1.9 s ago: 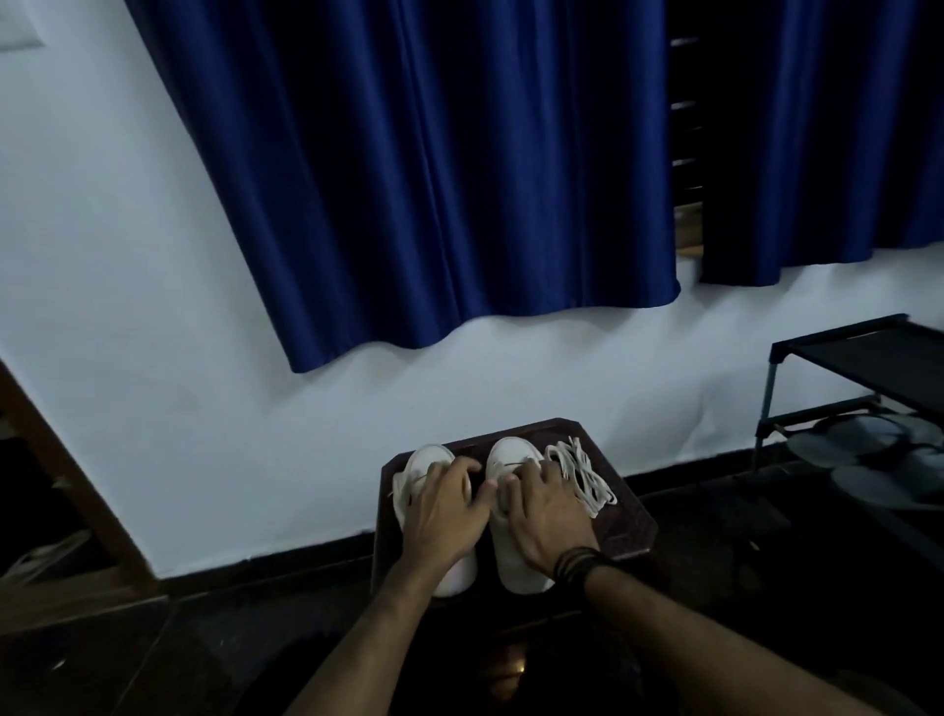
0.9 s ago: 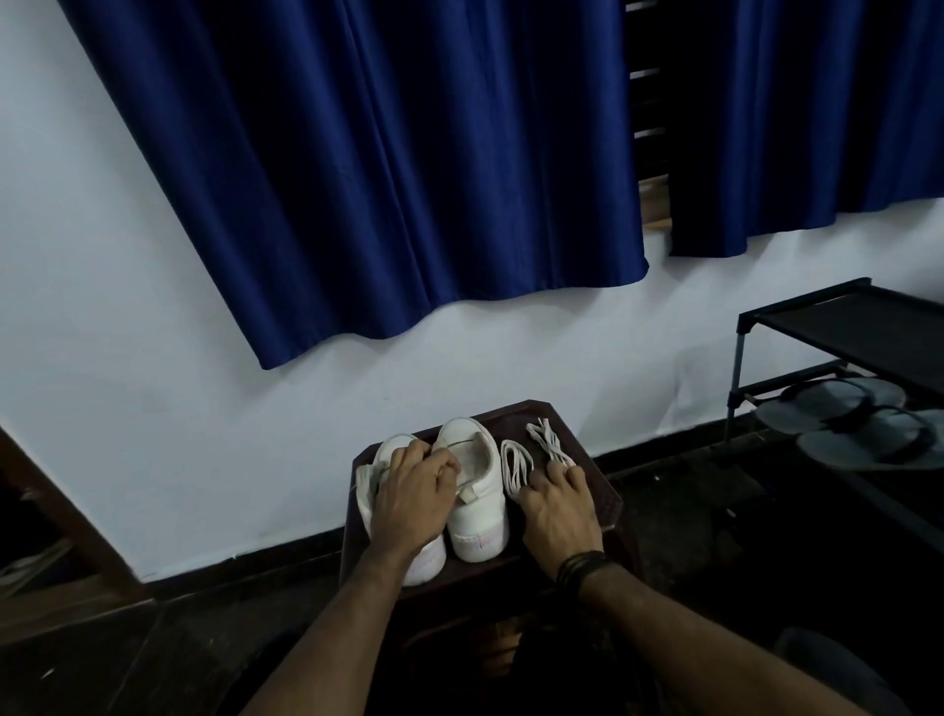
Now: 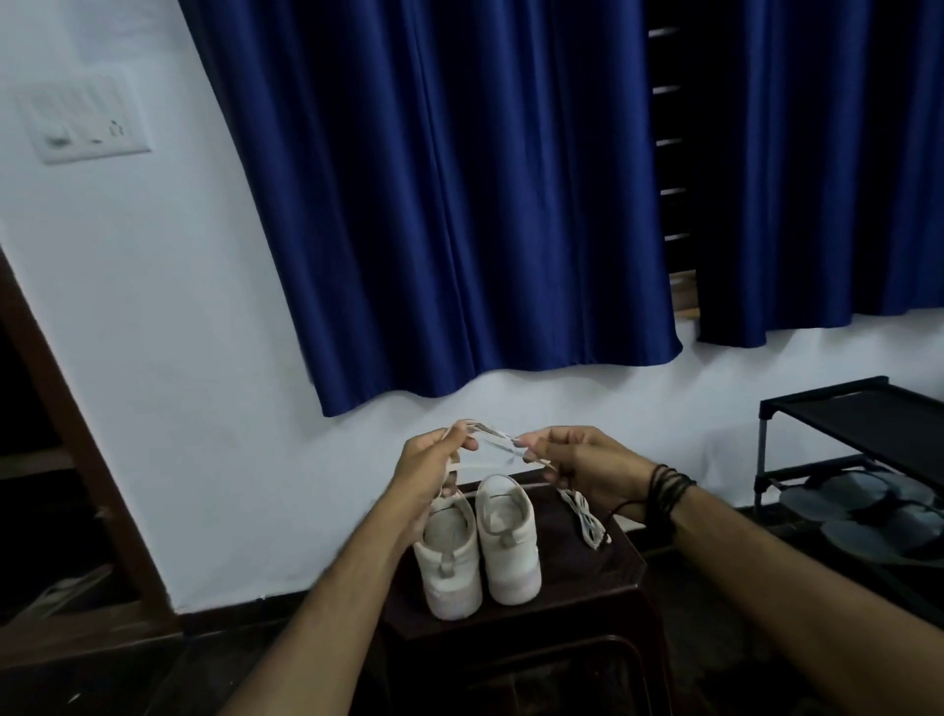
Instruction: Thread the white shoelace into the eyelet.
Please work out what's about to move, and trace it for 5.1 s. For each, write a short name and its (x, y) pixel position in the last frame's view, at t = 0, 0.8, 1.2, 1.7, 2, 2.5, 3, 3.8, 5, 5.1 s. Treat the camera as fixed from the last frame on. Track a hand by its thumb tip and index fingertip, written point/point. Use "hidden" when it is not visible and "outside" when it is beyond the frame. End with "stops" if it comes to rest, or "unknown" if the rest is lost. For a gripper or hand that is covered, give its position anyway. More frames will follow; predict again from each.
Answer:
white shoelace: (496, 437) (495, 526) (517, 512) (456, 408) (465, 434) (451, 416) (435, 403) (542, 660) (578, 694) outside
left hand: (465, 420)/(478, 447) (380, 438)/(404, 456) (456, 423)/(481, 432) (373, 404)/(383, 416) (356, 431)/(365, 443) (444, 370)/(461, 400) (317, 353)/(342, 367) (488, 422)/(506, 437) (453, 428)/(451, 435) (441, 435)/(436, 451)
right hand: (526, 448)/(513, 448) (588, 428)/(565, 432) (530, 425)/(516, 444) (550, 404)/(549, 427) (595, 425)/(595, 446) (436, 418)/(430, 430) (532, 438)/(535, 462) (513, 426)/(520, 450) (560, 418)/(545, 407) (557, 415)/(545, 415)

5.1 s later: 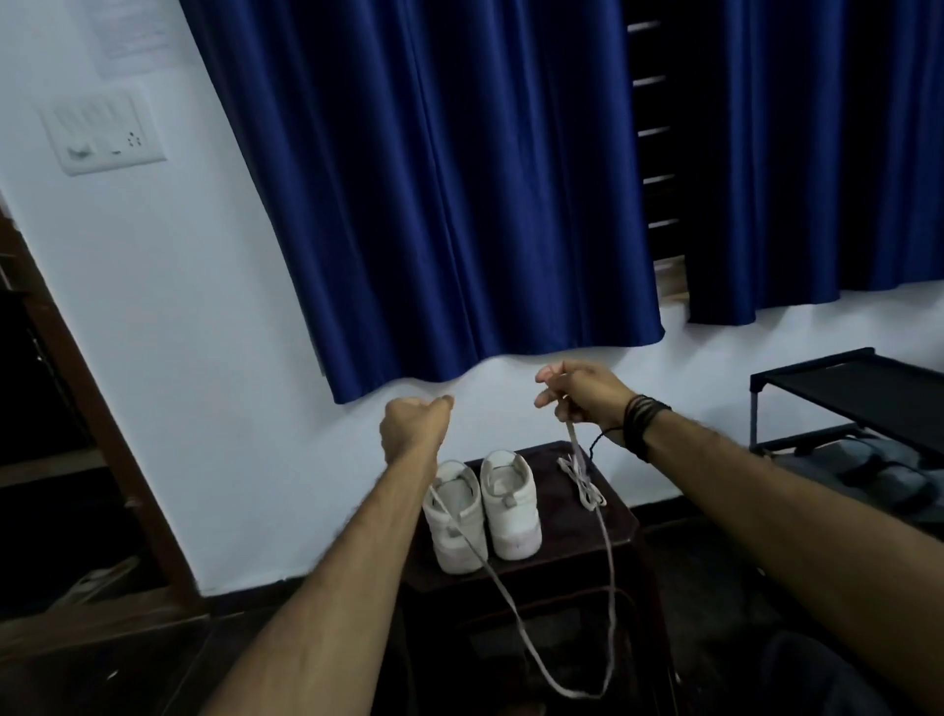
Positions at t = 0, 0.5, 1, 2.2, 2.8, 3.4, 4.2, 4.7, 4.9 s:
white shoelace: (590, 694) (576, 591) (581, 571) (590, 590) (589, 600) (584, 603) (581, 605) stops
white sneaker: (510, 505) (510, 505) (515, 500) (519, 470) stops
left hand: (446, 404)/(441, 417) (486, 455)/(471, 457) (486, 466)/(480, 469) (494, 484)/(499, 458) stops
right hand: (549, 382)/(539, 383) (533, 421)/(525, 438) (524, 438)/(518, 444) (509, 426)/(502, 431) (502, 423)/(499, 426) (501, 418)/(494, 422) (506, 424)/(495, 430) (501, 425)/(496, 436) (498, 433)/(491, 435)

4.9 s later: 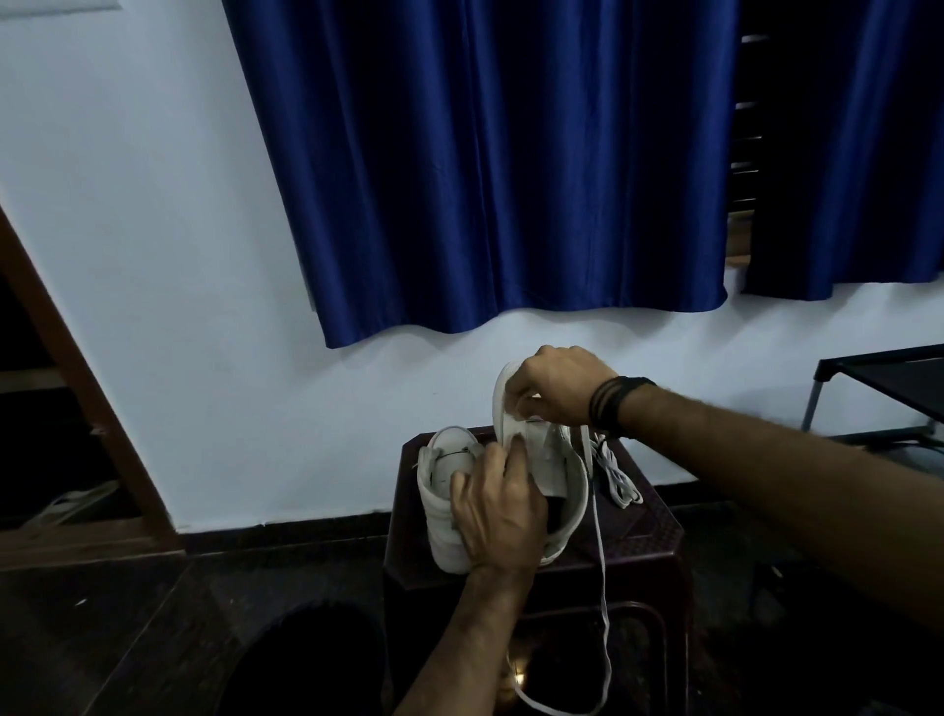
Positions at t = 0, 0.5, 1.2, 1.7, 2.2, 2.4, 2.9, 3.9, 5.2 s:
white shoelace: (606, 642) (607, 645) (602, 647) (599, 644) (613, 667) (607, 667) (547, 702) (613, 710) (638, 591)
white sneaker: (546, 461) (545, 465) (531, 464) (529, 466) (533, 480) (536, 486) (531, 495) stops
left hand: (511, 467)/(517, 440) (508, 463)/(516, 439) (508, 463)/(514, 444) (502, 455)/(506, 461) (497, 468)/(492, 470) (491, 464)/(490, 471) (440, 392)/(460, 377) (573, 298)/(613, 319) (520, 443)/(527, 430)
right hand: (523, 406)/(513, 407) (518, 407)/(510, 412) (526, 428)/(528, 429) (517, 429)/(529, 433) (568, 458)/(560, 457) (579, 425)/(582, 430) (552, 496)/(558, 503) (544, 417)/(539, 390) (547, 430)/(554, 430)

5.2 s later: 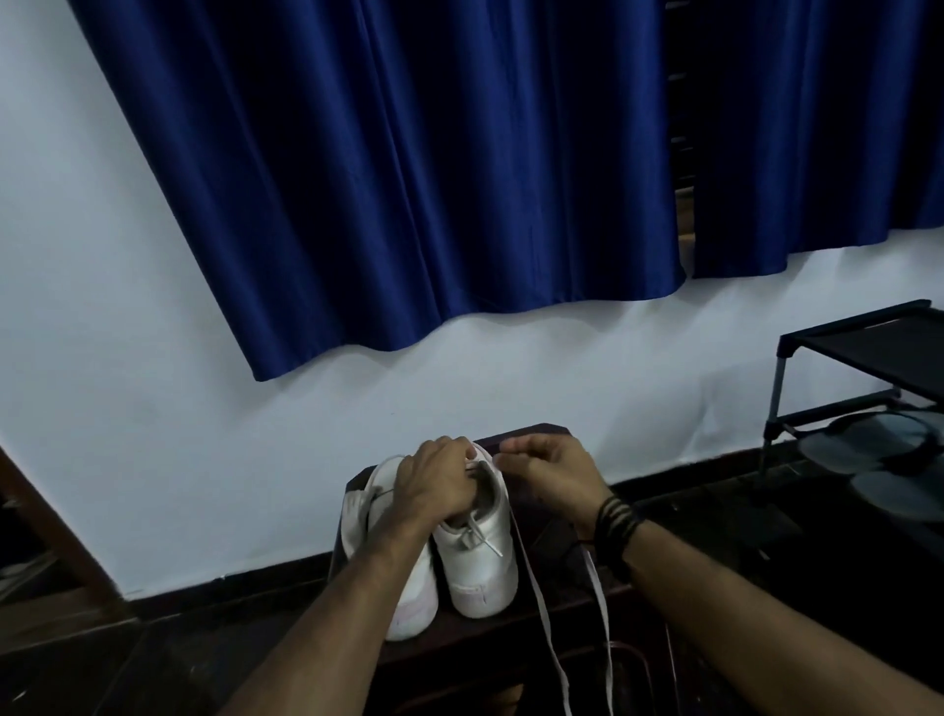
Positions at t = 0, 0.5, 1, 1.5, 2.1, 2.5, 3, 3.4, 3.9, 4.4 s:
white shoelace: (606, 642) (587, 663) (585, 679) (594, 693) (589, 684) (580, 706) outside outside outside outside
white sneaker: (476, 534) (474, 532) (476, 533) (475, 536) (476, 533) (478, 510) (467, 502) (462, 502) (459, 502) (462, 495)
left hand: (466, 473)/(475, 455) (445, 446)/(447, 474) (451, 433)/(447, 456) (444, 445)/(438, 482) (451, 471)/(443, 464) (456, 509)/(458, 492) (439, 525)/(450, 496) (428, 519)/(437, 488) (449, 522)/(439, 486) (429, 483)/(439, 467)
right hand: (489, 458)/(498, 456) (481, 487)/(498, 463) (473, 499)/(487, 487) (514, 453)/(512, 462) (475, 460)/(477, 462) (506, 456)/(501, 477) (513, 445)/(506, 442) (482, 440)/(481, 445) (440, 462)/(478, 454) (474, 470)/(505, 503)

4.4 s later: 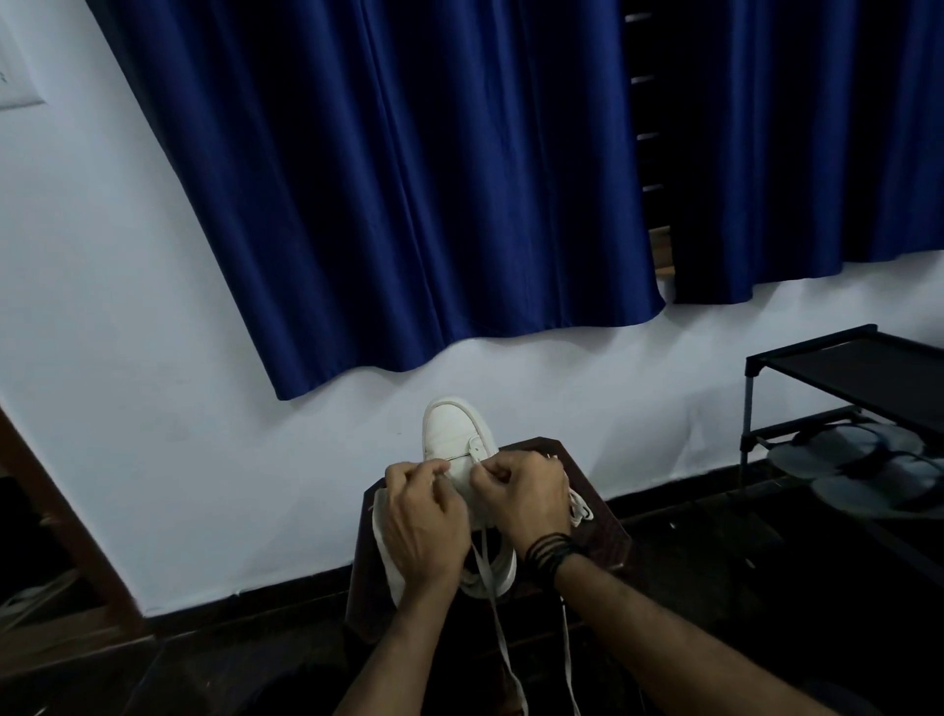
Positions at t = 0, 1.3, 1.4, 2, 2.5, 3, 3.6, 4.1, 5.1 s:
white shoelace: (568, 664) outside outside (607, 712) outside outside outside outside (527, 616)
white sneaker: (469, 487) (480, 485) (482, 486) (486, 486) (485, 487) (479, 484) (487, 485) (496, 478) (473, 527)
left hand: (441, 479)/(449, 466) (466, 515)/(479, 467) (468, 510)/(479, 458) (480, 506)/(490, 457) (478, 505)/(489, 456) (456, 495)/(456, 464) (459, 492)/(465, 461) (474, 471)/(472, 456) (439, 381)/(457, 392)
right hand: (478, 466)/(503, 492) (513, 438)/(507, 439) (513, 438)/(513, 443) (544, 469)/(543, 466) (505, 436)/(502, 439) (509, 468)/(500, 466) (509, 450)/(495, 442) (485, 434)/(489, 438) (467, 374)/(468, 378)

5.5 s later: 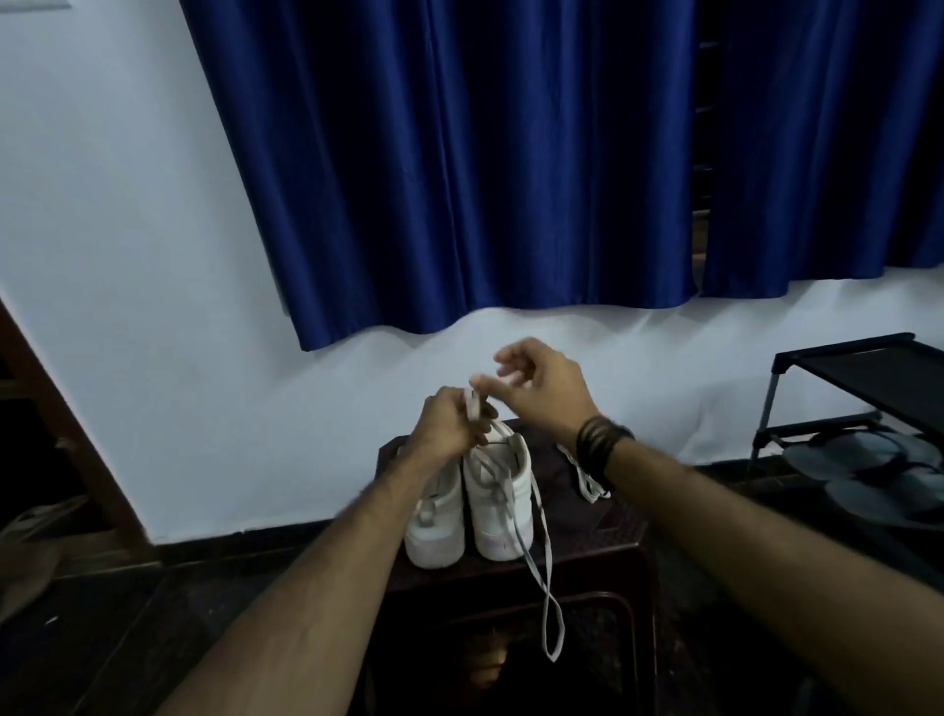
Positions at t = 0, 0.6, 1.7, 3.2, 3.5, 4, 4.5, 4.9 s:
white shoelace: (547, 588) (478, 374) (399, 474) (447, 373) (467, 342) (397, 288) (425, 573) (420, 525)
left hand: (481, 397)/(490, 423) (402, 224)/(435, 263) (511, 441)/(501, 439) (424, 361)/(436, 367) (440, 317)/(459, 323) (362, 244)/(371, 253) (496, 462)/(486, 452) (459, 388)/(473, 400)
right hand: (476, 377)/(494, 371) (513, 464)/(518, 468) (517, 451)/(539, 452) (525, 452)/(540, 449) (509, 453)/(518, 468) (509, 469)/(515, 477) (494, 467)/(514, 468) (505, 473)/(523, 464)

